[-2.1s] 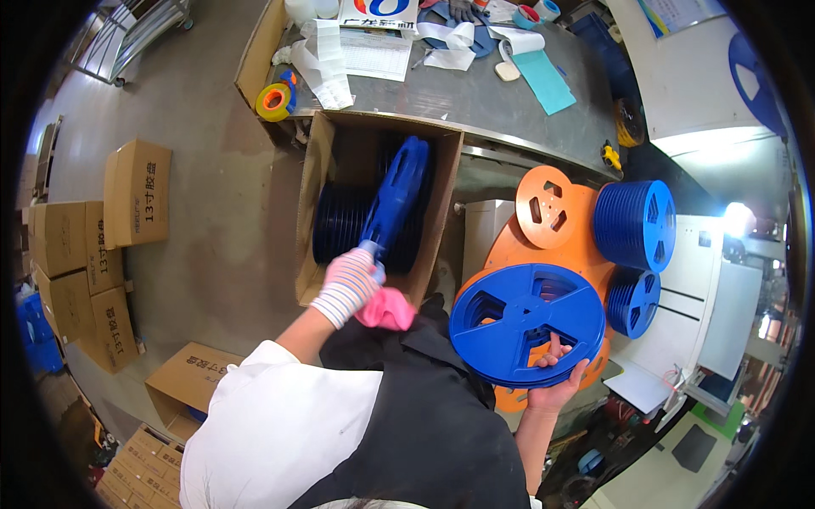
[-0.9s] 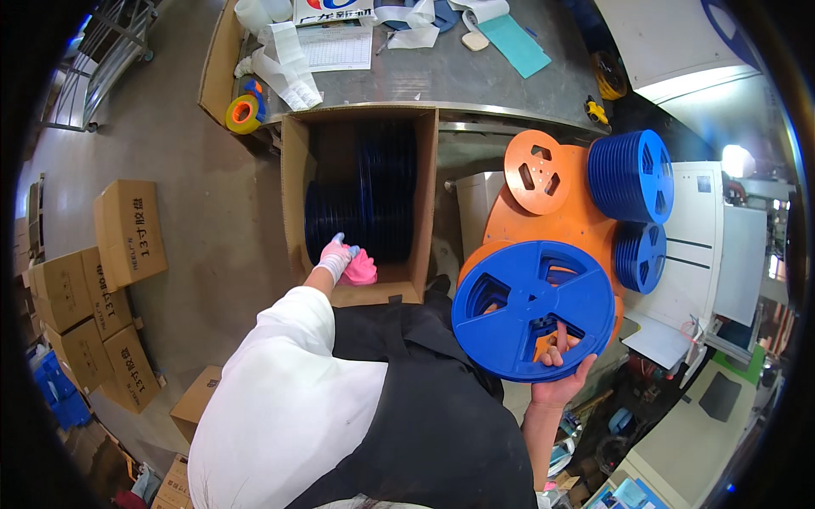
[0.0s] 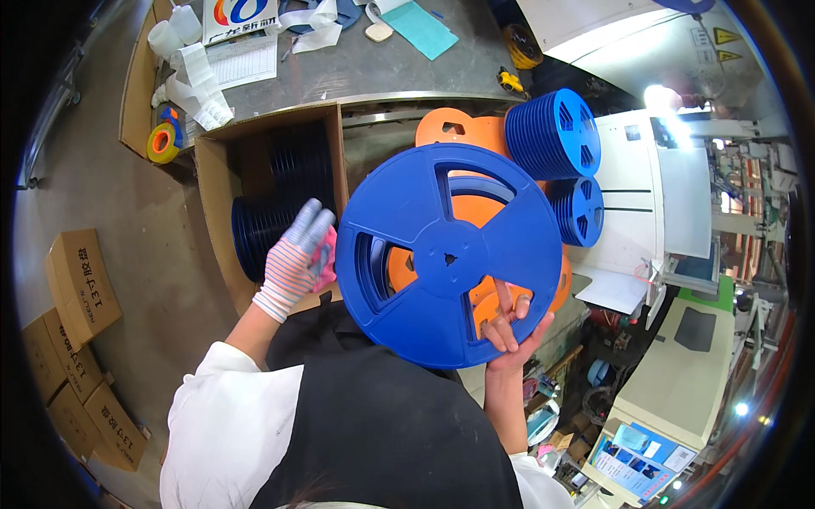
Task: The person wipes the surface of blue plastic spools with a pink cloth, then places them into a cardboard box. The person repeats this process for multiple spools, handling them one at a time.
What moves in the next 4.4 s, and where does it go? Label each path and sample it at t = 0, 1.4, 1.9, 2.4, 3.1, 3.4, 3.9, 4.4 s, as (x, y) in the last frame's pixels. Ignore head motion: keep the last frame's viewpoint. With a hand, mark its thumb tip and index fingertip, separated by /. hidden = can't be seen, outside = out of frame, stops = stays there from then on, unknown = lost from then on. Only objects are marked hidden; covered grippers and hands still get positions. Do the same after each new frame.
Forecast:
pink cloth: (326, 258) (372, 240) (360, 245) (339, 266) (313, 258) (352, 313) (312, 322) (289, 299)
blue plastic spool: (450, 256) (441, 271) (441, 269) (448, 257) (459, 239) (419, 207) (375, 209) (251, 222)
blue plastic spool: hidden hidden hidden hidden hidden (506, 249) (482, 263) (464, 265)
left hand: (318, 245)/(323, 213) (411, 265)/(425, 246) (397, 264)/(407, 242) (359, 322)/(377, 309) (356, 283)/(380, 262) (349, 288)/(360, 276) (303, 282)/(316, 273) (262, 269)/(260, 261)
right hand: (552, 311)/(524, 314) (544, 318)/(511, 330) (543, 316)/(511, 330) (544, 309)/(514, 318) (565, 287)/(532, 273) (564, 273)/(538, 256) (545, 280)/(519, 275) (531, 277)/(505, 276)

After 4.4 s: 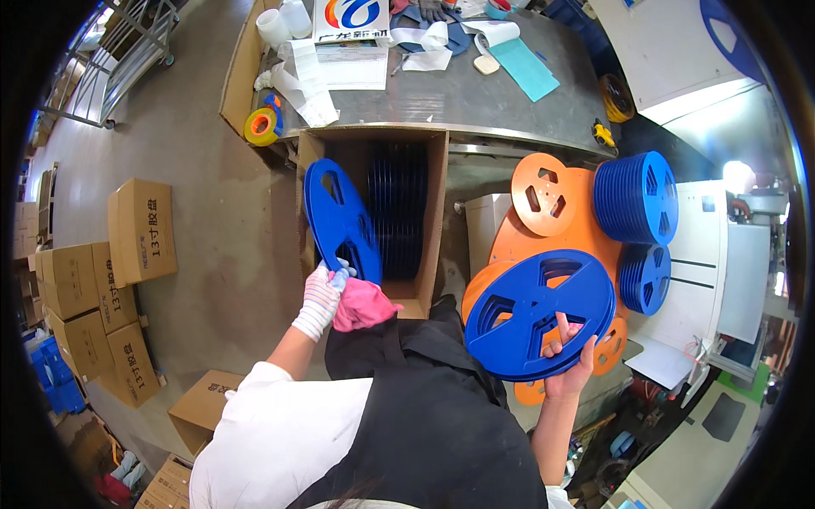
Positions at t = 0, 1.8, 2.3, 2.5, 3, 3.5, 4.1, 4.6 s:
pink cloth: (364, 305) (413, 231) (463, 243) (486, 284) (424, 270) (416, 332) (390, 325) (379, 326)
blue plastic spool: (539, 312) (529, 300) (514, 312) (517, 319) (535, 298) (496, 249) (464, 232) (429, 229)
blue plastic spool: hidden hidden hidden hidden hidden (576, 309) (551, 310) (550, 308)
left hand: (345, 271)/(345, 263) (396, 224)/(390, 201) (489, 285)/(508, 263) (503, 332)/(522, 319) (410, 280)/(434, 248) (427, 306)/(433, 306) (391, 283)/(403, 285) (368, 285)/(380, 284)
right hand: (596, 335)/(573, 329) (609, 364)/(583, 367) (595, 371)/(564, 380) (593, 369)/(563, 376) (610, 356)/(584, 354) (627, 319)/(601, 304) (599, 319)/(575, 318) (603, 317)/(579, 310)

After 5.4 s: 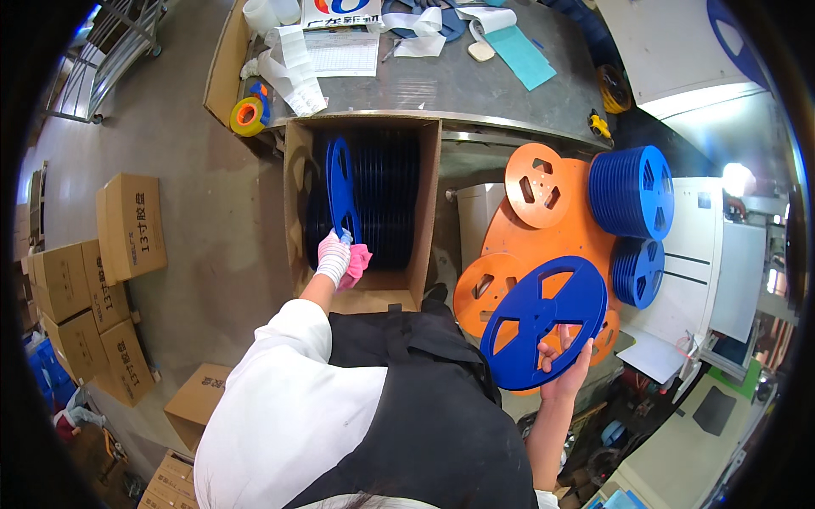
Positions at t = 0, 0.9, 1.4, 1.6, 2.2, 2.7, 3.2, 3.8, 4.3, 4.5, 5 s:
pink cloth: (357, 263) (372, 236) (479, 263) (460, 260) (471, 311) (484, 257) (512, 255) (443, 178) (361, 238) (411, 297) (389, 327)
blue plastic spool: (544, 319) (533, 288) (508, 301) (507, 302) (498, 310) (500, 305) (488, 298) (501, 293) (523, 263) (532, 243) (485, 252)
left hand: (346, 234)/(345, 234) (359, 226)/(356, 206) (508, 296)/(519, 279) (491, 295)/(508, 263) (464, 362)/(482, 339) (519, 302)/(544, 272) (565, 289)/(579, 274) (415, 189)/(438, 165) (410, 279)/(438, 263) (424, 285)/(435, 273) (397, 286)/(403, 292)
right hand: (594, 337)/(575, 323) (609, 353)/(585, 361) (589, 355)/(559, 367) (589, 357)/(559, 370) (575, 354)/(549, 368) (570, 350)/(543, 370) (561, 339)/(534, 365) (589, 345)/(558, 370) (621, 311)/(590, 327) (630, 309)/(595, 299) (588, 316)/(577, 292)

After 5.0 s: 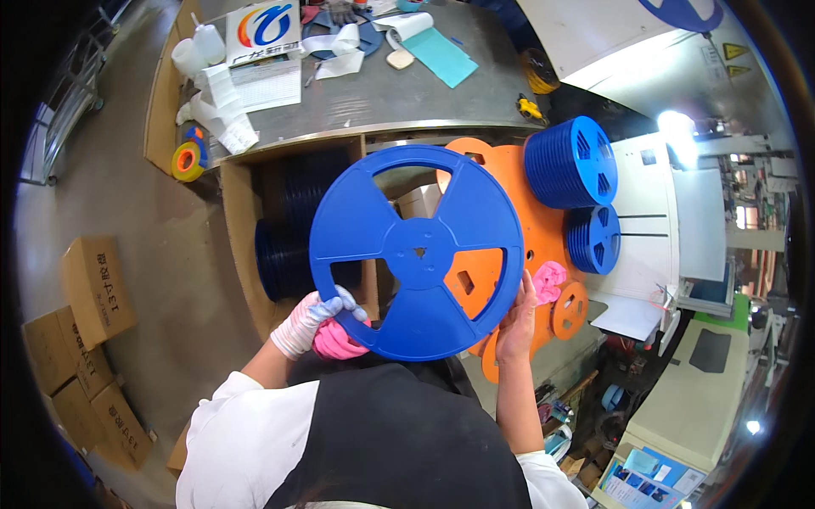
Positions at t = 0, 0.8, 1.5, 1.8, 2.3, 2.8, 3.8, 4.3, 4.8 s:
pink cloth: (340, 340) (290, 286) (304, 287) (300, 326) (281, 301) (305, 295) (383, 273) (429, 264) (430, 264)
blue plastic spool: (418, 252) (262, 221) hidden hidden hidden hidden hidden hidden hidden
left hand: (339, 300)/(348, 305) (272, 257)/(272, 257) (300, 281)/(288, 265) (313, 313)/(304, 299) (309, 279)/(298, 274) (295, 287)/(285, 284) (386, 280)/(372, 254) (430, 271)/(418, 258) (432, 273)/(421, 256)
right hand: (537, 293)/(523, 272) (469, 306)/(458, 300) (429, 305)/(422, 302) (343, 289)/(348, 281) (324, 272)/(334, 265) (326, 287)/(331, 268) (383, 278)/(383, 266) (555, 141)/(568, 144) (533, 171)/(541, 165)

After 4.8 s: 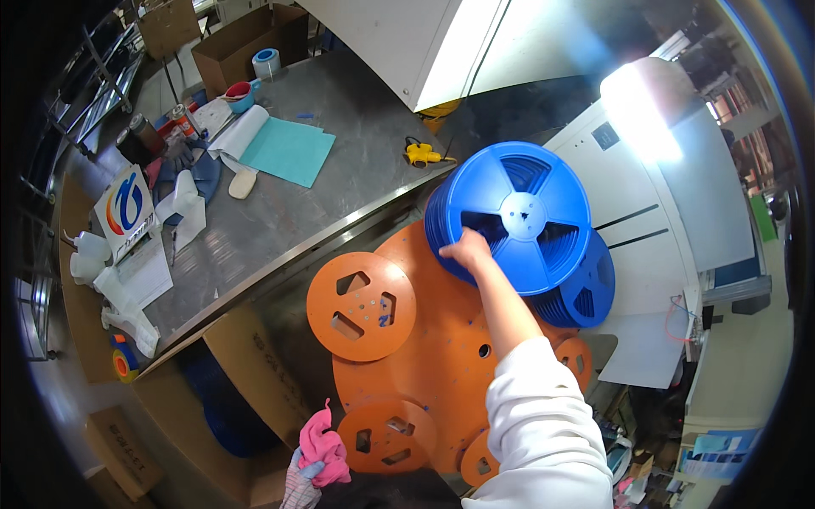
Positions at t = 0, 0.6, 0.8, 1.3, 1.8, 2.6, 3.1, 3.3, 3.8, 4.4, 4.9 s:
pink cloth: (323, 449) (252, 464) (217, 478) (261, 495) outside outside outside outside (242, 495) (238, 477) (239, 460)
blue plastic spool: (522, 216) (377, 465) (343, 502) outside outside outside (206, 504) (200, 503) (193, 456) (189, 438) (191, 417)
stack of blue plastic spools: (509, 220) (406, 434) (372, 471) (391, 490) (407, 497) (411, 485) (423, 483) (424, 481) (427, 482) (444, 485) (441, 487)
left hand: (321, 466)/(317, 438) (257, 488)/(243, 456) (229, 498)/(206, 468) outside/(280, 504) outside outside outside outside (222, 480)/(220, 473) (216, 459)/(215, 456) (221, 444)/(220, 439)
right hand: (442, 253)/(455, 234) outside/(464, 505) outside outside outside outside outside outside outside outside outside

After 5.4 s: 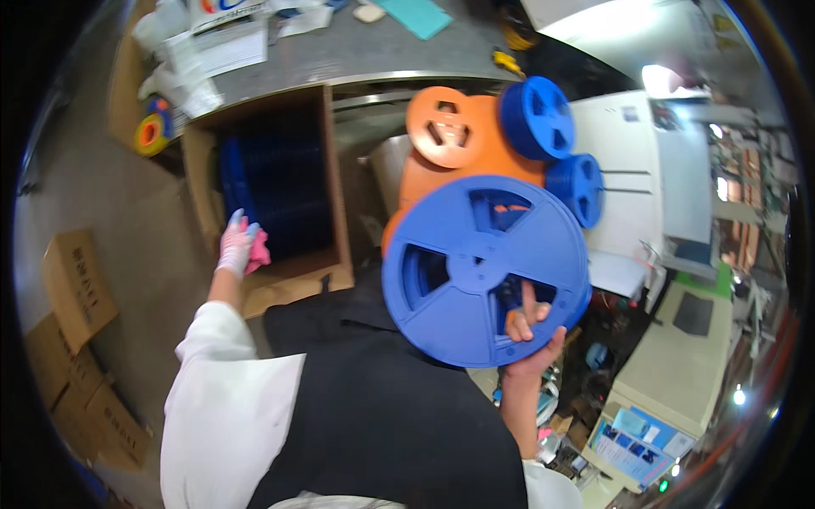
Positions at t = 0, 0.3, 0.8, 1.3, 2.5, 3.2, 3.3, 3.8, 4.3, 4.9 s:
pink cloth: (257, 249) (281, 231) (370, 233) (327, 315) (298, 326) (273, 303) (260, 296) (258, 258) (261, 253) (362, 226)
blue plastic spool: (481, 266) (479, 266) (474, 266) (417, 191) (378, 211) (264, 207) (231, 214) (234, 190) hidden hidden
stack of blue plastic spools: (486, 271) (481, 270) (479, 275) (496, 273) (479, 265) (465, 262) (464, 262) (468, 268) (481, 264) (476, 267)
left hand: (257, 228)/(248, 217) (282, 224)/(271, 197) (357, 280)/(388, 269) (334, 286)/(346, 272) (298, 290)/(309, 280) (262, 276)/(262, 266) (249, 268)/(246, 260) (243, 237)/(241, 233) (260, 232)/(249, 204) (356, 276)/(390, 269)
right hand: (564, 330)/(543, 316) (571, 333)/(549, 327) (570, 318)/(544, 306) (559, 314)/(532, 309) (540, 296)/(515, 293) (536, 290)/(515, 288) (536, 291)/(516, 288) (538, 300)/(518, 297) (561, 332)/(538, 331) (566, 334)/(539, 334)

